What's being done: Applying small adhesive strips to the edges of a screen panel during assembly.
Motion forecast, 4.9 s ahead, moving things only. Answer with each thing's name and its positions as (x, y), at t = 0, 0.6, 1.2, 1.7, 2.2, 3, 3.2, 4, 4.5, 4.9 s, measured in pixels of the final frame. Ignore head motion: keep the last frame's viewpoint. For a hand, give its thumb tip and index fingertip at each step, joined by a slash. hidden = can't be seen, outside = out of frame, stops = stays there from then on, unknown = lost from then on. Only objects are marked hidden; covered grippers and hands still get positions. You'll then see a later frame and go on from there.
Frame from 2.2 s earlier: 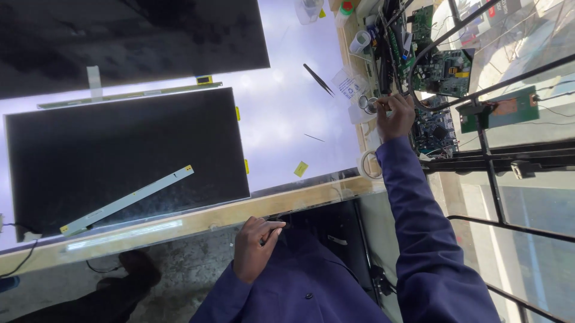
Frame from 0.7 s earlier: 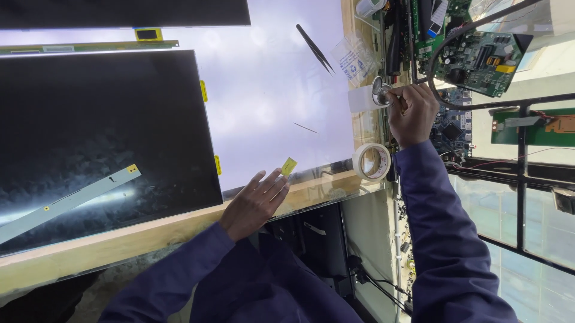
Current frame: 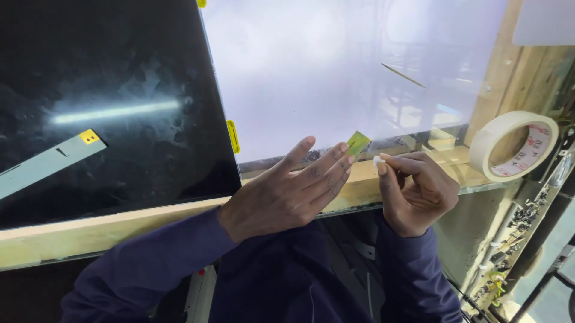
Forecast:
small yellow-green flexible film strip: (358, 144) (337, 148) (335, 159) (325, 215) (302, 251) (221, 276) (219, 277) (230, 265) (272, 192) (352, 148)
small white cotton wad: (377, 161) (383, 166) (393, 171) (391, 176) (292, 187) (269, 252) (318, 179) (307, 185) (314, 253) (384, 204)
left hand: (330, 185)/(351, 164) (331, 186)/(355, 158) (332, 180)/(340, 166) (325, 224)/(325, 223) (296, 270)/(297, 270) (218, 293)/(209, 301) (216, 290)/(206, 299) (226, 276)/(222, 287) (277, 205)/(276, 211) (348, 179)/(347, 159)
right hand: (380, 157)/(385, 158) (387, 162)/(391, 164) (396, 168)/(402, 171) (397, 174)/(400, 175) (289, 187)/(293, 188) (272, 254)/(272, 256) (318, 190)/(315, 190) (310, 185)/(310, 193) (312, 254)/(313, 256) (385, 208)/(384, 200)

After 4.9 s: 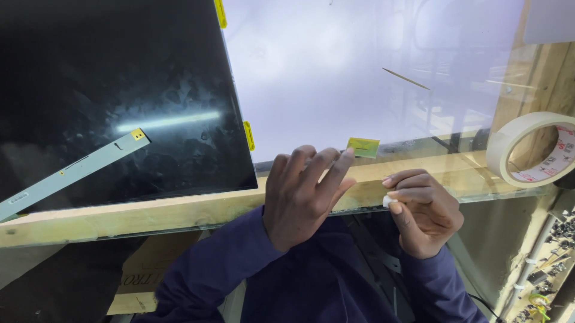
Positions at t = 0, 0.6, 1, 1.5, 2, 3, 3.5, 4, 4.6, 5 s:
small yellow-green flexible film strip: (363, 147) (365, 138) (356, 139) (354, 134) (353, 131) (353, 131) (355, 130) (358, 131) (365, 135) (367, 138)
small white cotton wad: (388, 201) (398, 168) (371, 152) (361, 149) (364, 150) (373, 152) (364, 139) (370, 143) (370, 139) (376, 137)
left hand: (351, 174)/(348, 154) (349, 153)/(362, 146) (340, 157)/(347, 147) (336, 150)/(343, 141) (337, 151)/(346, 139) (338, 147)/(350, 133) (341, 156)/(351, 144) (341, 155)/(349, 148) (342, 150)/(350, 151) (343, 153)/(352, 154)
right hand: (388, 204)/(389, 197) (405, 164)/(409, 166) (373, 150)/(378, 154) (361, 147)/(365, 153) (364, 149)/(369, 160) (375, 148)/(378, 153) (364, 138)/(367, 145) (372, 139)/(373, 149) (371, 139)/(375, 144) (379, 135)/(380, 144)

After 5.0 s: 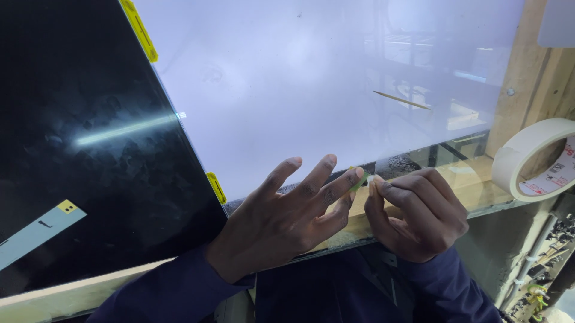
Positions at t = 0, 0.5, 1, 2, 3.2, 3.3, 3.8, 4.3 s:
small yellow-green flexible film strip: (359, 180) (356, 183) (349, 183) (345, 181) stops
small white cotton wad: (370, 179) (366, 177) (366, 191) (350, 197) (350, 199) (353, 203) (360, 196) (354, 196)
left hand: (333, 202)/(343, 202) (331, 201)/(342, 200) (330, 203)/(339, 199) (328, 202)/(335, 193) (331, 202)/(332, 192) (330, 202)/(333, 189) (330, 201)/(330, 196) (331, 201)/(332, 194)
right hand: (374, 176)/(377, 187) (372, 172)/(374, 182) (369, 189)/(376, 196) (353, 196)/(360, 206) (355, 197)/(358, 206) (359, 200)/(361, 212) (364, 191)/(369, 207) (359, 194)/(362, 206)

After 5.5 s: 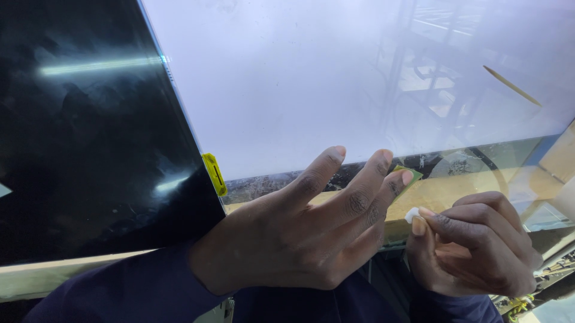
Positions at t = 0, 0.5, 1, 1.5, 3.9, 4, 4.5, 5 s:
small yellow-green flexible film strip: (409, 176) (407, 173) (407, 174) (405, 178) (367, 197) (383, 206) (416, 221) (418, 218)
small white cotton wad: (412, 214) (414, 215) (414, 215) (399, 203) (379, 211) (378, 215) (410, 221) (415, 221)
left hand: (387, 222)/(394, 184) (391, 226)/(398, 189) (387, 228)/(398, 185) (391, 228)/(395, 196) (335, 242)/(334, 241) (351, 247)/(347, 239) (385, 252)/(388, 251) (394, 254)/(397, 253)
right hand: (420, 208)/(427, 216) (421, 209)/(429, 217) (423, 208)/(429, 216) (398, 201)/(410, 212) (384, 210)/(385, 225) (380, 220)/(385, 227) (419, 227)/(424, 240) (426, 223)/(430, 237)

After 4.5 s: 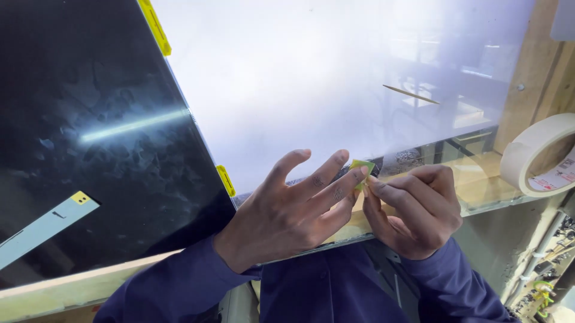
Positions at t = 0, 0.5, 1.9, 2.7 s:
small white cotton wad: (367, 179) (368, 177) (387, 168) (371, 182)
right hand: (373, 182)/(378, 190) (376, 177)/(380, 186) (387, 161)/(391, 178) (378, 180)/(381, 190)

